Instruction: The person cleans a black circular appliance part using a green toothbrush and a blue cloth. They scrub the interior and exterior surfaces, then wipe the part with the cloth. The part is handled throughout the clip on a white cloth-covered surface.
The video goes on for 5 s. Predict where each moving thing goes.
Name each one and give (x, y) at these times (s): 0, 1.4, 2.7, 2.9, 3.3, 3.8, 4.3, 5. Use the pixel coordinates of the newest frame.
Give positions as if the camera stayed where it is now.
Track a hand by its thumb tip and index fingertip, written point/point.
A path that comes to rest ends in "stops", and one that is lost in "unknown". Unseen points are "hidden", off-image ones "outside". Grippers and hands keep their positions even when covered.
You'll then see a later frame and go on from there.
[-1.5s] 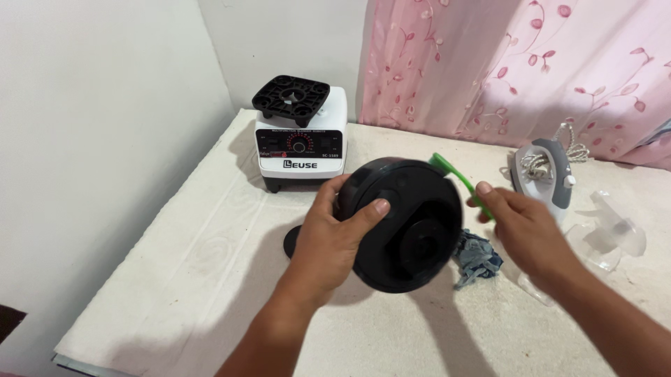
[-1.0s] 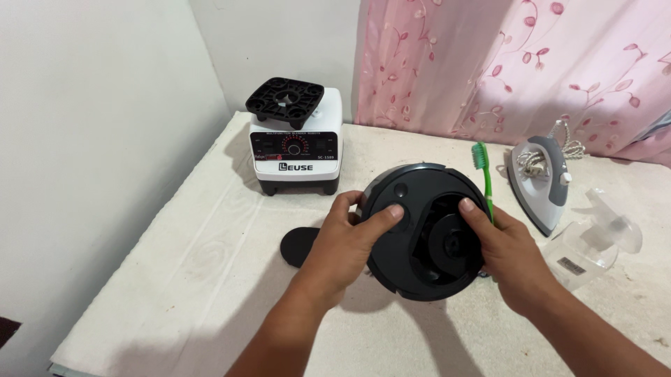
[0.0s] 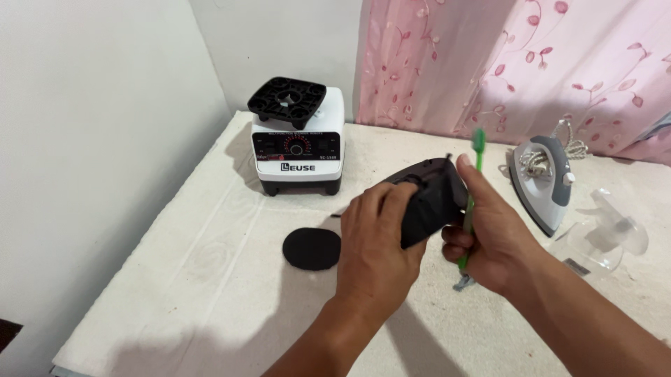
black round robot vacuum body: (419, 201) (433, 200) (393, 188) (384, 176) (401, 167) (407, 172) (408, 176) (389, 187)
green toothbrush: (471, 201) (486, 177) (439, 170) (445, 167) (469, 160) (479, 163) (477, 166) (430, 184)
left hand: (427, 233)/(412, 183) (238, 161)/(206, 142) (237, 172)/(195, 163) (295, 184)/(298, 183) (353, 197)/(351, 195) (343, 179)/(346, 187) (317, 172)/(319, 175) (402, 221)/(376, 172)
right hand: (464, 160)/(457, 199) (455, 174)/(453, 187) (411, 174)/(413, 180) (423, 165)/(423, 183) (447, 156)/(441, 177) (457, 154)/(450, 181) (458, 159)/(449, 182) (423, 174)/(400, 194)

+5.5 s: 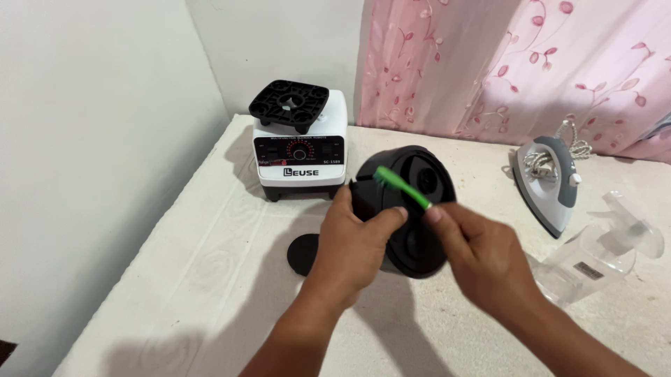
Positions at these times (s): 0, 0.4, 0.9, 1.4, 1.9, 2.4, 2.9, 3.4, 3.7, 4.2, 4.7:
black round robot vacuum body: (406, 210) (410, 210) (404, 213) (416, 226) (409, 226) (406, 226) (395, 211) (408, 222) (411, 230) (404, 235) (398, 232)
green toothbrush: (430, 207) (436, 204) (452, 175) (446, 165) (429, 164) (441, 162) (470, 182) (479, 190) (479, 173) (464, 169) (470, 174)
left hand: (402, 210)/(382, 191) (401, 207)/(388, 195) (380, 200)/(370, 188) (381, 205)/(381, 194) (374, 202)/(377, 194) (375, 203)/(375, 187) (355, 204)/(357, 195) (366, 194)/(367, 196) (373, 196)/(373, 194) (369, 205)/(370, 199) (363, 202)/(366, 197)
right hand: (434, 212)/(430, 220) (433, 207)/(436, 217) (456, 183)/(454, 179) (452, 171)/(444, 163) (436, 170)/(429, 161) (447, 166)/(437, 160) (476, 186)/(458, 200) (461, 197)/(446, 206) (485, 176)/(483, 177) (465, 171)/(469, 164) (472, 178)/(475, 176)

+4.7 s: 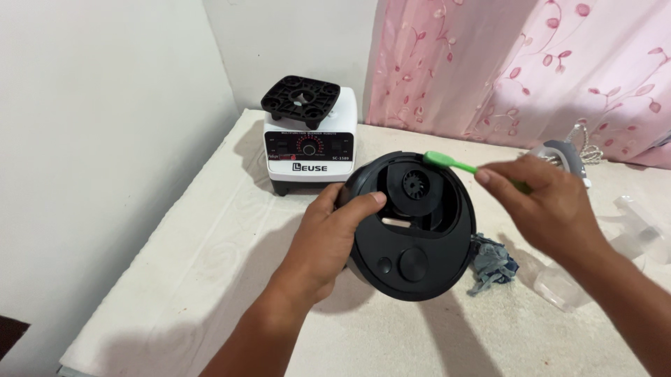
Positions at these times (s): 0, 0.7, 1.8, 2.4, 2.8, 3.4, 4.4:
black round robot vacuum body: (409, 226) (384, 202) (385, 207) (376, 201) (366, 194) (356, 177) (367, 166)
green toothbrush: (480, 173) (446, 227) (420, 248) (406, 247) (392, 251) (422, 215) (414, 223)
left hand: (376, 196)/(377, 192) (362, 199)/(348, 196) (369, 200)/(357, 203) (353, 193)/(346, 199) (339, 189)/(335, 192) (329, 173)/(320, 174) (335, 161)/(328, 156)
right hand: (482, 176)/(484, 175) (450, 240)/(449, 227) (423, 264)/(412, 230) (408, 263)/(395, 221) (402, 272)/(389, 229) (431, 237)/(420, 206) (429, 238)/(400, 200)

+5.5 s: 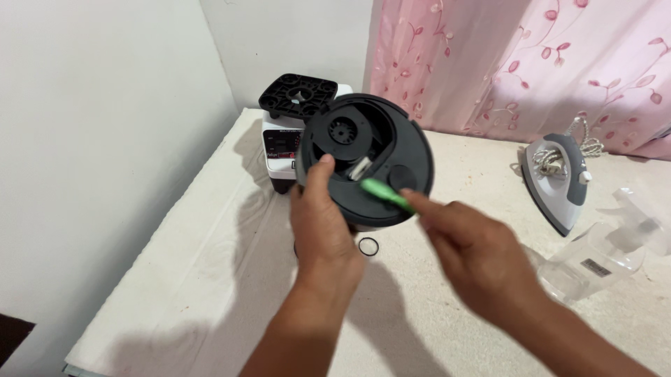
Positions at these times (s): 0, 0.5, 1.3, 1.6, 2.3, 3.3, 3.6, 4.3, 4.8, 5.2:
black round robot vacuum body: (366, 161) (359, 163) (355, 176) (364, 181) (355, 167) (353, 174) (377, 182) (390, 171) (366, 164) (381, 163)
green toothbrush: (414, 209) (417, 217) (435, 217) (453, 193) (451, 204) (466, 180) (458, 198) (454, 207) (462, 192) (440, 204)
left hand: (324, 160)/(321, 156) (331, 169)/(324, 156) (317, 175)/(319, 172) (322, 177)/(326, 176) (314, 150)/(325, 152) (308, 151)/(319, 158) (331, 154)/(342, 160) (373, 169)/(365, 171) (343, 150)/(347, 159) (370, 158)/(360, 152)
right hand: (422, 223)/(405, 191) (424, 229)/(410, 194) (444, 229)/(433, 204) (459, 208)/(451, 181) (454, 210)/(439, 199) (479, 195)/(461, 186) (449, 170)/(430, 198) (449, 178)/(435, 201) (470, 191)/(458, 201) (438, 205)/(449, 207)

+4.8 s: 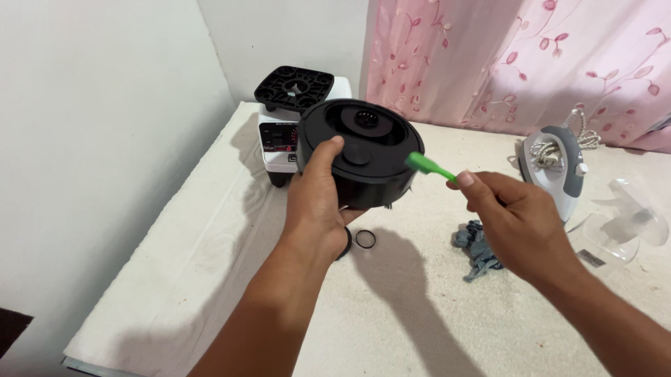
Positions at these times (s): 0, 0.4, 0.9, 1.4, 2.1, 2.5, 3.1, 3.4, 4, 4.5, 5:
black round robot vacuum body: (361, 154) (376, 153) (369, 150) (368, 158) (389, 170) (375, 158) (382, 154) (376, 140) (384, 141) (386, 155) (375, 161)
green toothbrush: (458, 181) (436, 194) (457, 189) (483, 153) (460, 195) (453, 191) (440, 204) (487, 176) (445, 201) (455, 204) (436, 203)
left hand: (337, 139)/(342, 150) (364, 147)/(355, 142) (345, 140)/(345, 143) (330, 146)/(344, 155) (357, 166)/(351, 174) (365, 163)/(347, 165) (373, 164)/(355, 159) (364, 155)/(349, 142) (385, 166)/(363, 142) (388, 175)/(365, 150) (372, 158)/(358, 152)
right hand: (465, 180)/(454, 191) (434, 194)/(445, 197) (457, 191)/(462, 194) (488, 153)/(482, 181) (443, 170)/(437, 202) (455, 177)/(428, 208) (442, 207)/(452, 206) (492, 187)/(493, 194) (445, 204)/(459, 221) (459, 208)/(469, 214) (432, 208)/(442, 207)

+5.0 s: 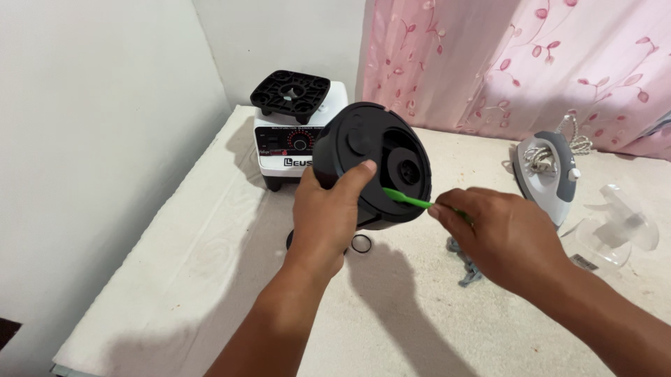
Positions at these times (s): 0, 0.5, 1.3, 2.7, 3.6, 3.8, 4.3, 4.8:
black round robot vacuum body: (372, 165) (369, 162) (372, 179) (380, 182) (388, 188) (376, 179) (400, 191) (395, 196)
green toothbrush: (433, 207) (437, 210) (464, 214) (481, 188) (436, 214) (437, 230) (440, 164) (454, 166)
left hand: (369, 163)/(355, 157) (369, 165)/(351, 156) (359, 184)/(349, 174) (357, 181)/(347, 177) (371, 185)/(357, 190) (360, 177)/(347, 176) (374, 183)/(367, 192) (369, 190)/(363, 195)
right hand: (428, 213)/(439, 212) (432, 214)/(438, 208) (463, 222)/(463, 214) (487, 196)/(485, 197) (445, 229)/(434, 203) (450, 244)/(430, 219) (450, 181)/(440, 162) (460, 177)/(454, 163)

